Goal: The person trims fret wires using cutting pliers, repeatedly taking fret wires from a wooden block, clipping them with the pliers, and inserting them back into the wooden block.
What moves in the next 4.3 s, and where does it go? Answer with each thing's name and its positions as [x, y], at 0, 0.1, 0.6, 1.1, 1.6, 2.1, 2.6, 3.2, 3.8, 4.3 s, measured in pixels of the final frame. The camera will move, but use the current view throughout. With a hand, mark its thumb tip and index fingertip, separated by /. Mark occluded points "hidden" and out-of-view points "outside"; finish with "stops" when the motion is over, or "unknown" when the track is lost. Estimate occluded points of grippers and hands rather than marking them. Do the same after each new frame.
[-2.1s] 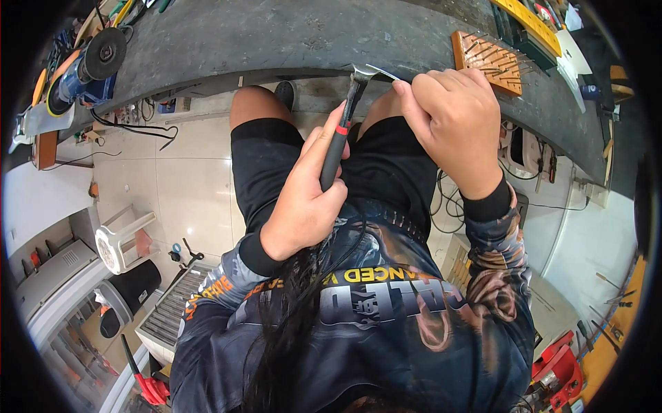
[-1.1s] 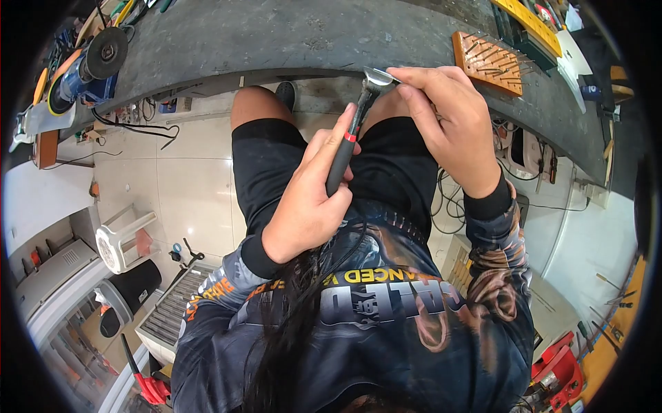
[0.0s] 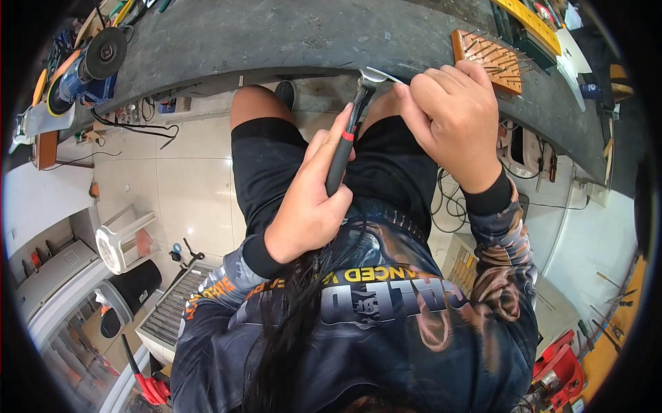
end-cutting pliers with black and red handles: [348, 136] [349, 137] [349, 133] [345, 133] [348, 134] [349, 134] [348, 138] [355, 129] [345, 119] [342, 117]
thin silver fret wire: [390, 77] [390, 77] [396, 74] [397, 76] [398, 79] [399, 81] [390, 80] [406, 70] [480, 52] [546, 67]
left hand: [337, 190]/[347, 107] [337, 188]/[348, 112] [338, 185]/[348, 102] [333, 188]/[347, 103] [337, 188]/[349, 106] [338, 187]/[350, 109] [339, 185]/[345, 116] [356, 197]/[365, 127] [347, 187]/[349, 103] [344, 186]/[346, 101]
right hand: [398, 88]/[426, 104] [396, 89]/[423, 106] [396, 89]/[400, 70] [400, 84]/[386, 67] [400, 86]/[386, 71] [401, 87]/[411, 88] [394, 85]/[419, 103] [425, 84]/[435, 78] [497, 63]/[503, 62] [552, 75]/[552, 64]

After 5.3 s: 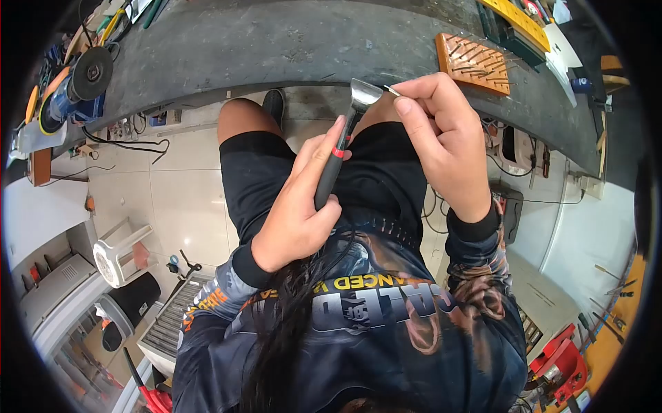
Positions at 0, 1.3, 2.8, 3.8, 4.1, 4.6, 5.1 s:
end-cutting pliers with black and red handles: [338, 153] [331, 146] [336, 150] [332, 147] [346, 141] [337, 141] [337, 146]
thin silver fret wire: [393, 92] [376, 88] [378, 93] [364, 85] [383, 79] [381, 77] [386, 91]
left hand: [324, 203]/[345, 124] [328, 197]/[329, 122] [329, 204]/[335, 121] [328, 201]/[328, 125] [343, 218]/[359, 133] [331, 208]/[344, 125] [324, 204]/[340, 118]
right hand: [397, 104]/[398, 95] [386, 99]/[416, 116] [387, 101]/[375, 87] [374, 93]/[404, 111] [380, 90]/[399, 81] [397, 87]/[390, 81] [398, 101]/[386, 86]

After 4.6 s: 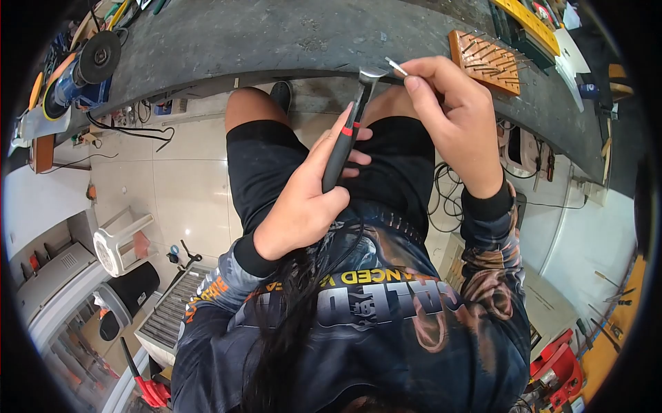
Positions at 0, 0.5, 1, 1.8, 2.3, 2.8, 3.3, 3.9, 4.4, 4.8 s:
end-cutting pliers with black and red handles: [350, 130] [349, 135] [349, 136] [345, 133] [352, 139] [349, 138] [347, 137] [364, 135] [361, 126] [358, 125]
thin silver fret wire: [397, 68] [402, 82] [402, 84] [392, 73] [395, 85] [386, 79] [383, 74] [404, 70] [537, 78] [530, 74]
left hand: [341, 198]/[357, 115] [334, 194]/[354, 108] [339, 191]/[351, 113] [338, 190]/[342, 110] [342, 195]/[352, 113] [343, 198]/[349, 119] [343, 193]/[345, 114] [365, 212]/[385, 133] [357, 203]/[367, 108] [354, 200]/[365, 107]
right hand: [413, 79]/[406, 73] [413, 93]/[402, 77] [407, 95]/[404, 85] [396, 80]/[414, 87] [399, 91]/[392, 79] [391, 87]/[423, 105] [390, 84]/[420, 99] [413, 86]/[435, 78] [551, 82]/[548, 77] [541, 76]/[538, 73]

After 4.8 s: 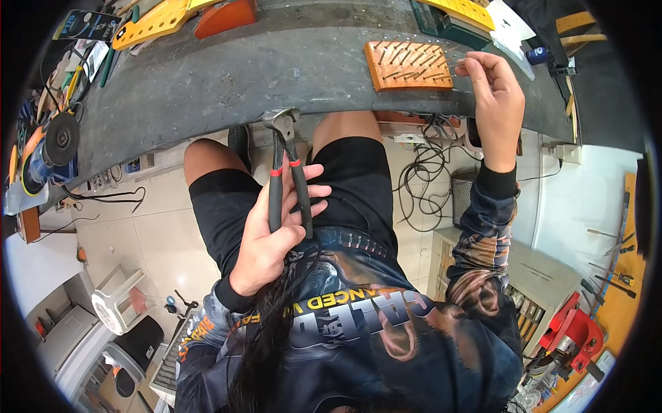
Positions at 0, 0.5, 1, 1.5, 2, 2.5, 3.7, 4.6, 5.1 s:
end-cutting pliers with black and red handles: [286, 168] [285, 169] [285, 168] [288, 172] [290, 175] [293, 179] [294, 188] [288, 183] [278, 176]
thin silver fret wire: hidden hidden hidden hidden [447, 58] hidden [322, 129] [310, 122] [301, 111]
right hand: [470, 60]/[468, 57] [466, 58]/[466, 55] [469, 56]/[466, 53] [470, 57]/[466, 50] [449, 67]/[450, 56] [460, 79]/[450, 71] [324, 139]/[337, 135] [319, 130]/[349, 136] [307, 122]/[336, 117]

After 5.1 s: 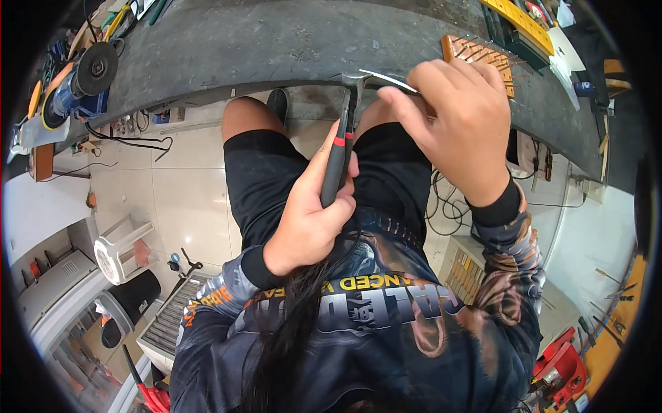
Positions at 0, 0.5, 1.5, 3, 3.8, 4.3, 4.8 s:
end-cutting pliers with black and red handles: [342, 140] [349, 139] [341, 146] [346, 154] [343, 151] [344, 153] [355, 148]
thin silver fret wire: [388, 80] [406, 68] [392, 93] [390, 96] [386, 92] [380, 94] [396, 87]
left hand: [348, 204]/[346, 127] [347, 216]/[360, 130] [335, 204]/[347, 123] [340, 208]/[345, 122] [337, 206]/[344, 124] [339, 209]/[344, 126] [358, 220]/[369, 139]
right hand: [391, 91]/[421, 94] [403, 74]/[402, 64] [390, 105]/[408, 102] [394, 104]/[384, 88] [396, 105]/[415, 103] [384, 102]/[413, 116] [395, 102]/[406, 89]

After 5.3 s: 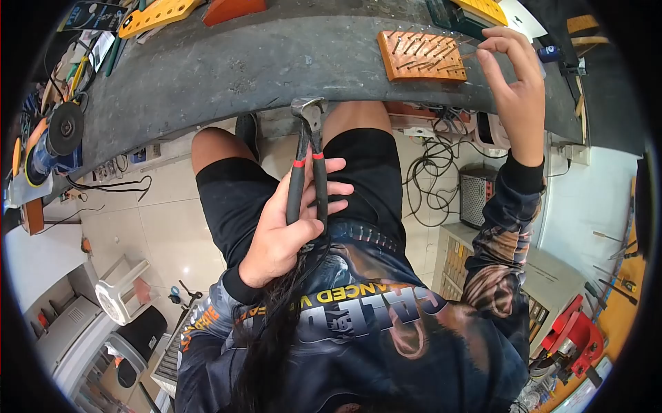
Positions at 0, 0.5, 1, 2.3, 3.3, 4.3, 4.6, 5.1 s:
end-cutting pliers with black and red handles: [308, 160] [305, 159] [304, 161] [303, 176] [297, 173] [301, 177] [296, 174] [297, 168]
thin silver fret wire: hidden hidden [447, 51] [337, 114] [318, 109] [328, 114] [323, 110] [319, 103]
left hand: [315, 230]/[322, 149] [313, 226]/[320, 150] [309, 233]/[312, 148] [298, 228]/[304, 147] [302, 225]/[289, 152] [301, 228]/[297, 147] [299, 226]/[293, 146] [307, 234]/[299, 152]
right hand: [485, 52]/[487, 48] [470, 51]/[476, 48] [459, 53]/[461, 42] [344, 124]/[348, 115] [327, 118]/[359, 128] [339, 128]/[323, 107] [335, 120]/[360, 122] [325, 116]/[351, 114]

